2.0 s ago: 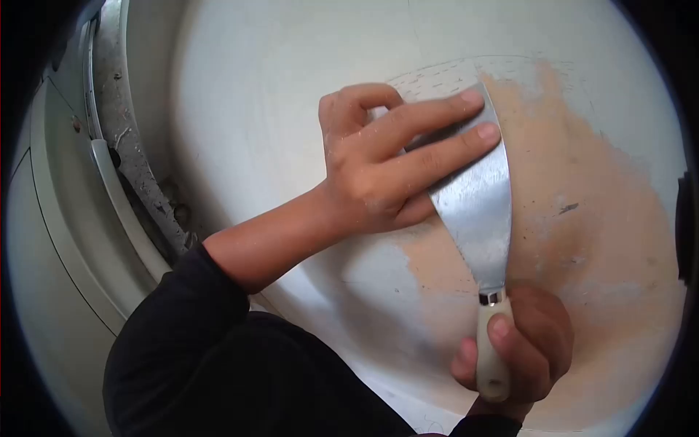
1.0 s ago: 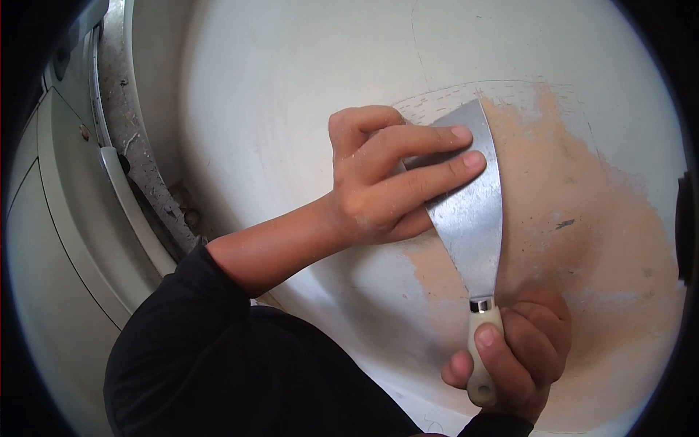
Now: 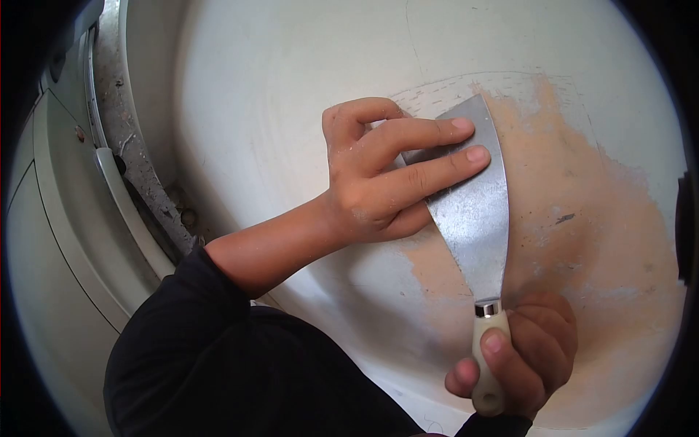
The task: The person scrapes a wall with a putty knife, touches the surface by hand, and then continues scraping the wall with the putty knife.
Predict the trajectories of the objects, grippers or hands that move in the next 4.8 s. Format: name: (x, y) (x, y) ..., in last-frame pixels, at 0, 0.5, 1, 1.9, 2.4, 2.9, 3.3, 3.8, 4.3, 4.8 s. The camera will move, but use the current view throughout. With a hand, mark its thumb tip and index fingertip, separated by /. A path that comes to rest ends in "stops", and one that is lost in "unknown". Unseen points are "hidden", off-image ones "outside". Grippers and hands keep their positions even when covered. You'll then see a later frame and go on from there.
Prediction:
putty knife with cream handle: (478, 240) (478, 232) (480, 226) (485, 236) (480, 229) (482, 236) (485, 250) (485, 250) (482, 237) (475, 234)
left hand: (452, 173)/(476, 144) (448, 168)/(473, 142) (448, 169)/(471, 133) (453, 177)/(474, 141) (447, 167)/(471, 132) (439, 164)/(477, 138) (453, 175)/(473, 144) (456, 185)/(478, 155) (460, 182)/(476, 149) (450, 170)/(476, 142)
right hand: (459, 370)/(490, 346) (458, 364)/(486, 335) (463, 358)/(495, 331) (470, 370)/(504, 337) (465, 363)/(499, 331) (461, 366)/(494, 340) (466, 371)/(499, 343) (460, 379)/(492, 353) (463, 369)/(499, 342) (451, 354)/(482, 338)

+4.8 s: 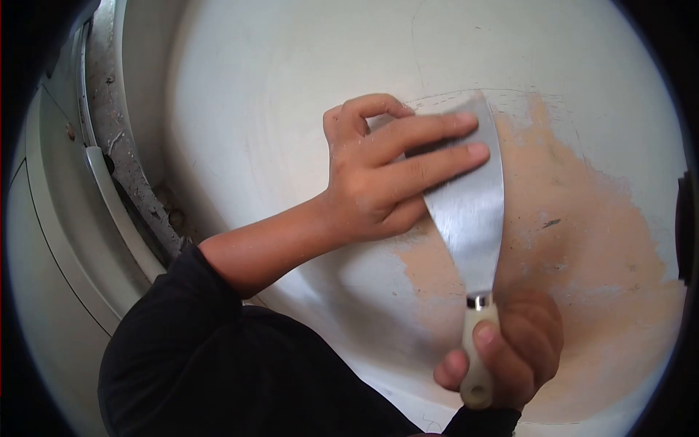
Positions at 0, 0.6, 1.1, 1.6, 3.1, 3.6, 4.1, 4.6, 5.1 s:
putty knife with cream handle: (472, 236) (468, 232) (472, 236) (471, 241) (466, 231) (463, 234) (466, 227) (579, 312) (436, 343)
left hand: (446, 176)/(472, 150) (446, 177)/(463, 148) (444, 176)/(463, 147) (439, 176)/(464, 148) (435, 179)/(467, 156) (424, 171)/(462, 151) (424, 181)/(453, 139) (338, 106)/(292, 30) (266, 208)/(249, 166)
right hand: (452, 345)/(480, 330) (447, 345)/(475, 327) (453, 342)/(483, 327) (452, 352)/(482, 342) (449, 344)/(479, 332) (446, 335)/(478, 325) (453, 336)/(486, 327) (512, 398)/(555, 381) (436, 388)/(453, 369)

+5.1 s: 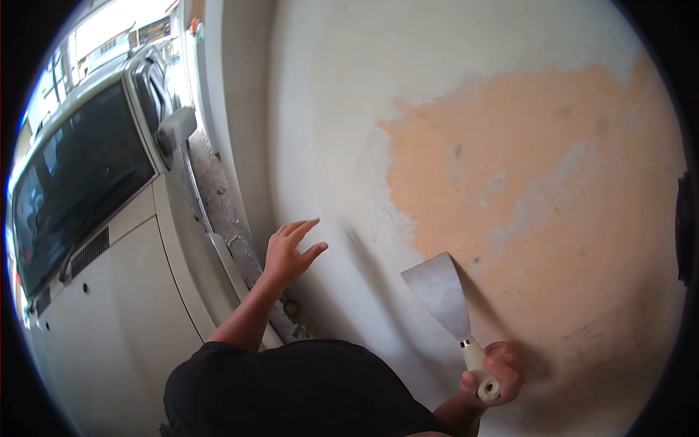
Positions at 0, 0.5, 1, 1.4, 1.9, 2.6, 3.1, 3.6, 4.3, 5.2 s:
putty knife with cream handle: (457, 322) (468, 340) (438, 384) (437, 390) (426, 394) (426, 393) (427, 401) outside (521, 397) (502, 399)
left hand: (329, 247)/(316, 220) (370, 269)/(350, 224) (366, 287)/(350, 232) (362, 281)/(348, 231) (356, 276)/(349, 232) (401, 262)/(370, 194) (411, 374)/(410, 365) (458, 368)/(471, 347) (512, 336)/(551, 302) (509, 321)/(536, 284)
right hand: (464, 379)/(493, 363) (473, 376)/(496, 373) (438, 413)/(457, 414) (437, 417)/(454, 418) (430, 418)/(444, 420) (435, 418)/(450, 418) (432, 429)/(446, 429) outside (506, 413)/(503, 405) (486, 408)/(474, 402)

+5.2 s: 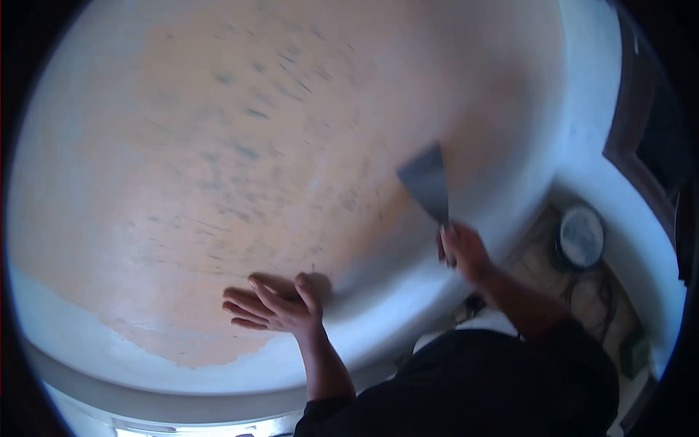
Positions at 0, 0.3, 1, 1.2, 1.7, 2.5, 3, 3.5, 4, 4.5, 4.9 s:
putty knife with cream handle: (437, 205) (394, 244) (325, 304) (308, 327) (292, 343) (268, 370) (260, 372) (234, 385) (230, 377) (242, 377) (243, 373)
left hand: (298, 274)/(245, 277) (345, 297)/(320, 281) (339, 311)/(361, 300) (306, 338)/(315, 334) (290, 355)/(297, 354) (268, 379)/(286, 383) (263, 383)/(272, 379) (241, 381)/(225, 381) (238, 379)/(217, 373) (253, 378)/(225, 372) (254, 373)/(226, 368)
right hand: (445, 230)/(439, 244) (394, 271)/(396, 285) (383, 301)/(397, 286) (394, 265)/(397, 233) (414, 252)/(410, 224) (428, 238)/(423, 211) (377, 204)/(359, 163) (289, 223)/(214, 202) (151, 340)/(116, 334) (174, 352)/(146, 357) unknown

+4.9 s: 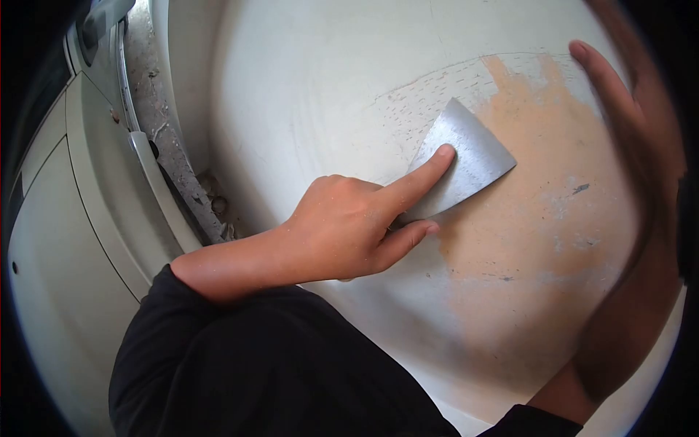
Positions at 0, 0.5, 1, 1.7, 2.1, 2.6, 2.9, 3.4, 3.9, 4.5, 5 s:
putty knife with cream handle: (421, 194) (468, 206) (490, 208) (485, 205) (473, 205) (476, 210) (483, 210) (492, 222) (488, 212) (481, 221) (482, 224)
left hand: (416, 229)/(441, 146) (485, 234)/(481, 140) (446, 238)/(483, 254) (497, 287)/(466, 249) (472, 298)/(496, 207) (482, 247)/(504, 190) (493, 249)/(520, 201) (506, 257)/(527, 220) (504, 242)/(524, 216) (500, 243)/(519, 220) (501, 244)/(520, 221)

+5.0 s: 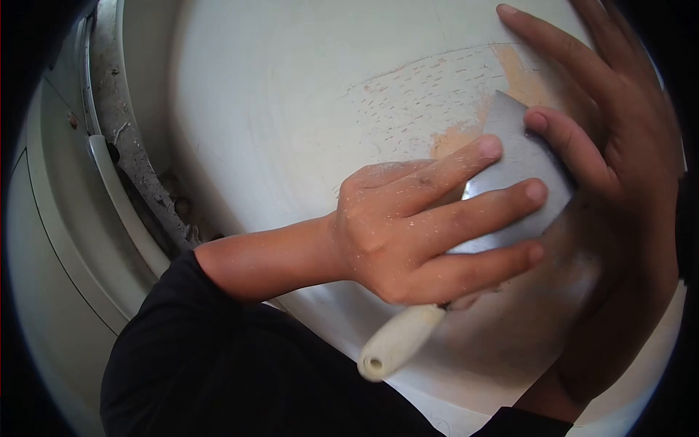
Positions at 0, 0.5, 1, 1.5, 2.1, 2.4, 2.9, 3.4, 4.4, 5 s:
putty knife with cream handle: (476, 238) (481, 221) (503, 220) (518, 232) (497, 243) (493, 240) (492, 240) (495, 242) (492, 241) (496, 234)
left hand: (501, 264)/(522, 235) (510, 278)/(527, 237) (498, 300)/(521, 278) (506, 276)/(522, 260) (478, 330)/(514, 270) (487, 321)/(518, 269) (473, 333)/(513, 268) (487, 323)/(522, 270) (489, 319)/(520, 267) (482, 328)/(518, 262)
right hand: (552, 159)/(535, 89) (555, 173)/(544, 147) (541, 157)/(548, 141) (544, 174)/(551, 155) (535, 179)/(534, 145) (536, 176)/(535, 144) (540, 172)/(532, 137) (539, 174)/(537, 139) (537, 177)/(537, 138) (535, 171)/(534, 130)

